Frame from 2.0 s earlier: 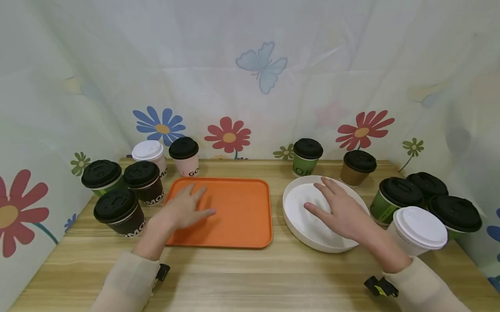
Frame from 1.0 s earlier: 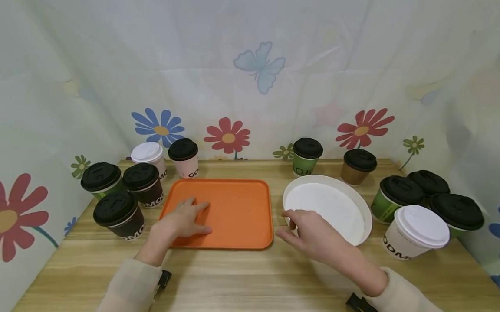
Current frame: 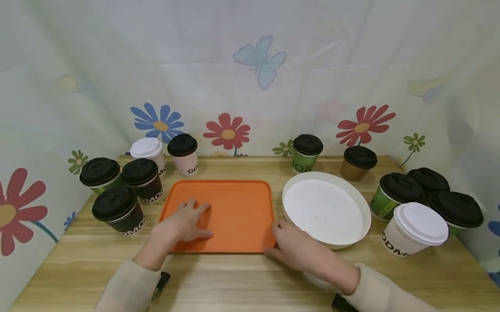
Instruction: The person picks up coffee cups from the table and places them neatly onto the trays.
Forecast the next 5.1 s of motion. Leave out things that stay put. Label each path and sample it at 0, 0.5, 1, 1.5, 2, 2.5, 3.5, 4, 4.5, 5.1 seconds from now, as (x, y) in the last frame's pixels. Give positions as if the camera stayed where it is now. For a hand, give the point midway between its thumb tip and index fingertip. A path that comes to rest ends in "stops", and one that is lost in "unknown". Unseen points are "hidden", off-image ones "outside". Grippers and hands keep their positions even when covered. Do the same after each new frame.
dark brown coffee cup with black lid: (120, 211) (120, 211) (120, 211) (120, 211) (120, 211) (120, 211) (119, 210) (122, 210) (142, 205) (180, 202)
left hand: (217, 218) (217, 218) (205, 214) (186, 221) (160, 229) (125, 250) (120, 204) (130, 206) (148, 200) (187, 199)

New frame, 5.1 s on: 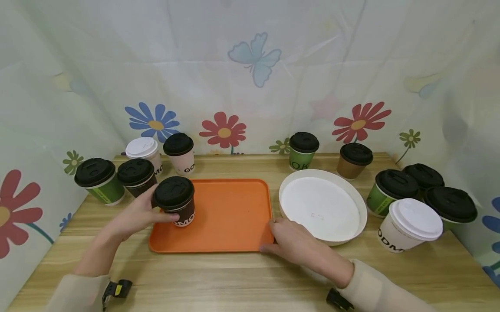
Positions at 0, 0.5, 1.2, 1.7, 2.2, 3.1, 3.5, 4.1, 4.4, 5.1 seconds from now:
dark brown coffee cup with black lid: (176, 201) (195, 194) (209, 190) (223, 185) (237, 181) (246, 179) stops
left hand: (183, 198) (202, 190) (216, 188) (230, 183) (243, 179) (251, 178) (244, 180) (226, 183) (214, 186) (178, 193)

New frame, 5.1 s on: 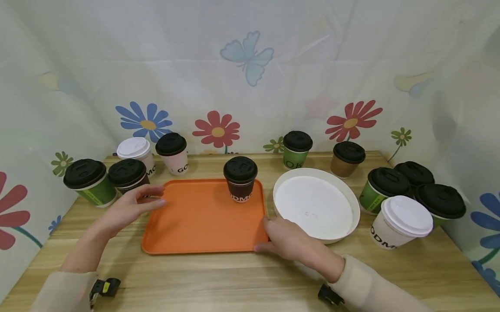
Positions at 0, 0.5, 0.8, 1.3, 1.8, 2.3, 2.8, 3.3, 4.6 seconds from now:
dark brown coffee cup with black lid: (129, 176) (129, 176) (129, 176) (130, 180) (130, 181) (133, 180) (136, 177) (156, 178) (193, 181)
left hand: (172, 194) (144, 202) (141, 199) (143, 182) (145, 180) (147, 179) (149, 177) (168, 179) (201, 183)

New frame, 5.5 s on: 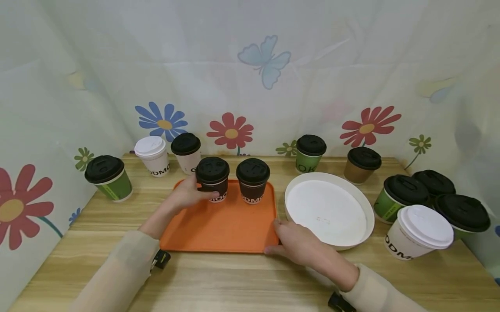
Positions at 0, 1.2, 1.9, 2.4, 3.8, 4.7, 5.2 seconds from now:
green coffee cup with black lid: (109, 178) (109, 178) (109, 178) (109, 178) (110, 177) (125, 175) (143, 170)
left hand: (221, 180) (208, 185) (171, 182) (142, 190) (129, 173) (139, 170) (156, 166)

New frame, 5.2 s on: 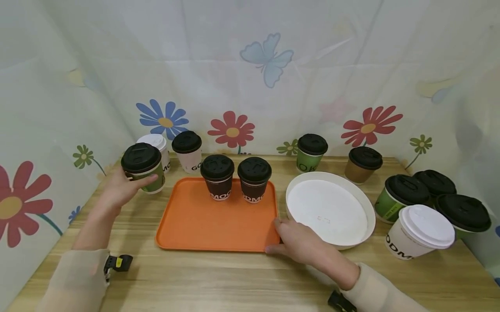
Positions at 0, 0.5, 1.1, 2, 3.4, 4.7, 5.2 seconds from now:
green coffee cup with black lid: (145, 168) (162, 173) (178, 178) (189, 177) stops
left hand: (157, 164) (172, 171) (188, 177) (200, 176) (162, 171) (164, 149) (164, 149)

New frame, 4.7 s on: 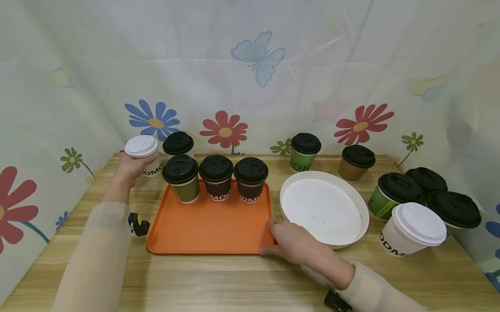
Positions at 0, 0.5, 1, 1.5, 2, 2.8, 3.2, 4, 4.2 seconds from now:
white coffee cup with white lid: (144, 155) (144, 156) (134, 162) (130, 173) (134, 188) (155, 200) (165, 207) (175, 212) (175, 211)
left hand: (155, 150) (155, 151) (144, 157) (138, 169) (137, 186) (158, 194) (166, 202) (173, 206) (168, 207)

